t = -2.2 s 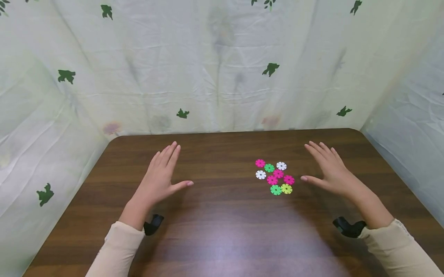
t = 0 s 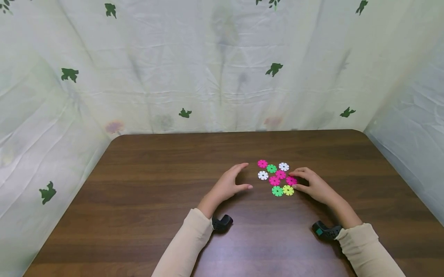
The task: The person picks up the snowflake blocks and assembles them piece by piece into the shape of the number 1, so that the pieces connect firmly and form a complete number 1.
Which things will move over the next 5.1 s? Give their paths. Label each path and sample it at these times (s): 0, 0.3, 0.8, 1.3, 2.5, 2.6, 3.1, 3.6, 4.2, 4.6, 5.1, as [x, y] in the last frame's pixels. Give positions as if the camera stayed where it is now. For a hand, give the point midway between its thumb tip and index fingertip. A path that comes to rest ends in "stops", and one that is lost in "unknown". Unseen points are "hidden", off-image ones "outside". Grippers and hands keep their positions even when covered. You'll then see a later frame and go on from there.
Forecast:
white snowflake block: [263, 175] [263, 175] [263, 175] [263, 176] [249, 168] [247, 167] [239, 166] [243, 170] [248, 174] stops
pink snowflake block: [291, 181] [291, 181] [292, 181] [292, 181] [290, 172] [288, 169] [277, 162] [263, 165] [259, 172] stops
left hand: [244, 175] [250, 178] [256, 176] [259, 175] [244, 170] [242, 169] [234, 167] [238, 171] [243, 176] stops
right hand: [285, 181] [285, 181] [285, 181] [285, 181] [284, 172] [283, 171] [271, 164] [259, 167] [254, 174] stops

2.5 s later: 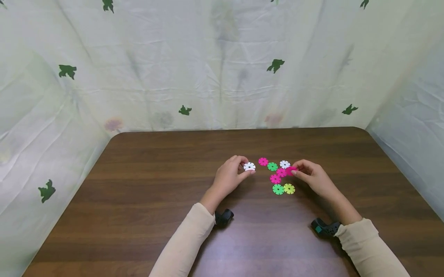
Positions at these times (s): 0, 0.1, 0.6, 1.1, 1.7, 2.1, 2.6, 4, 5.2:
white snowflake block: [250, 166] [247, 166] [240, 165] [244, 168] [248, 173] [249, 174] [250, 174] [246, 177] [241, 173]
pink snowflake block: [291, 170] [289, 168] [278, 161] [264, 164] [260, 170] [259, 171] [258, 172] [255, 176] [251, 172]
left hand: [245, 168] [242, 168] [234, 166] [238, 170] [244, 174] [245, 174] [246, 175] [249, 177] [244, 173]
right hand: [285, 171] [284, 169] [272, 163] [259, 165] [254, 172] [254, 173] [254, 174] [251, 175] [276, 171]

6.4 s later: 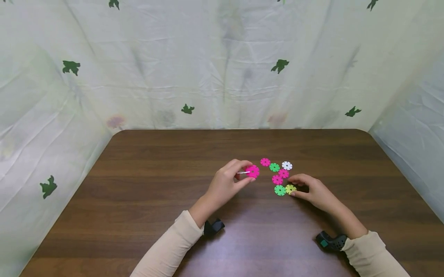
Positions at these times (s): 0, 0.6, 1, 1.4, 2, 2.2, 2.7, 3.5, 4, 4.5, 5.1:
pink snowflake block: [253, 172] [253, 172] [252, 172] [252, 172] [253, 172] [253, 172] [252, 173] [252, 174] [253, 173] [250, 177] [247, 179]
yellow snowflake block: [291, 189] [291, 189] [289, 183] [283, 175] [269, 172] [265, 172] [262, 171] [261, 172] [261, 172] [259, 176] [257, 178]
right hand: [282, 187] [282, 189] [282, 183] [279, 177] [263, 174] [260, 174] [257, 174] [256, 175] [257, 173] [254, 175] [252, 178]

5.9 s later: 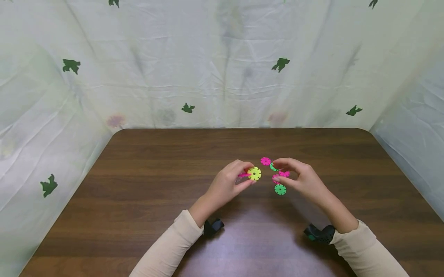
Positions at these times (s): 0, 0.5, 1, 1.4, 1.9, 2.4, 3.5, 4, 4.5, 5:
green snowflake block: [280, 189] [280, 189] [280, 189] [281, 191] [281, 192] [280, 183] [266, 172] [265, 172] stops
right hand: [267, 173] [273, 181] [273, 187] [272, 191] [272, 191] [273, 182] [260, 174] [259, 174] [259, 176] [257, 178]

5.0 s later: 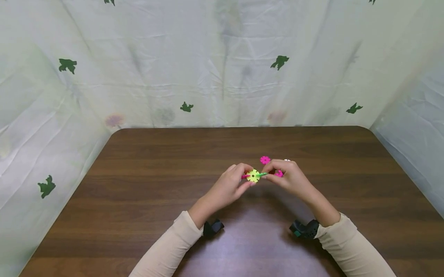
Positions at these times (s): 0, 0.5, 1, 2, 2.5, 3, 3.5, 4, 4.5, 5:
pink snowflake block: [246, 176] [243, 174] [244, 177] [241, 183] [237, 179] stops
yellow snowflake block: [253, 176] [252, 175] [253, 177] [248, 181] [245, 176] stops
green snowflake block: [262, 175] [261, 173] [262, 176] [257, 179] [254, 175] stops
right hand: [256, 177] [257, 174] [258, 175] [253, 179] [259, 170] [270, 172] [271, 175] stops

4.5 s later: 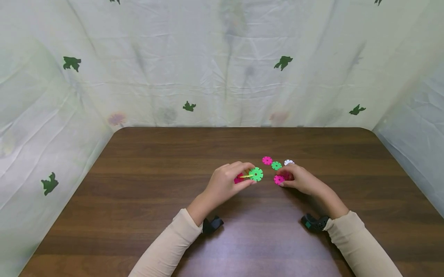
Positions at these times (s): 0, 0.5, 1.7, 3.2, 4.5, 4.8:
pink snowflake block: [280, 179] [281, 178] [272, 173] [269, 176] [263, 178] [262, 180]
right hand: [272, 180] [272, 178] [267, 174] [263, 179] [261, 178] [259, 179]

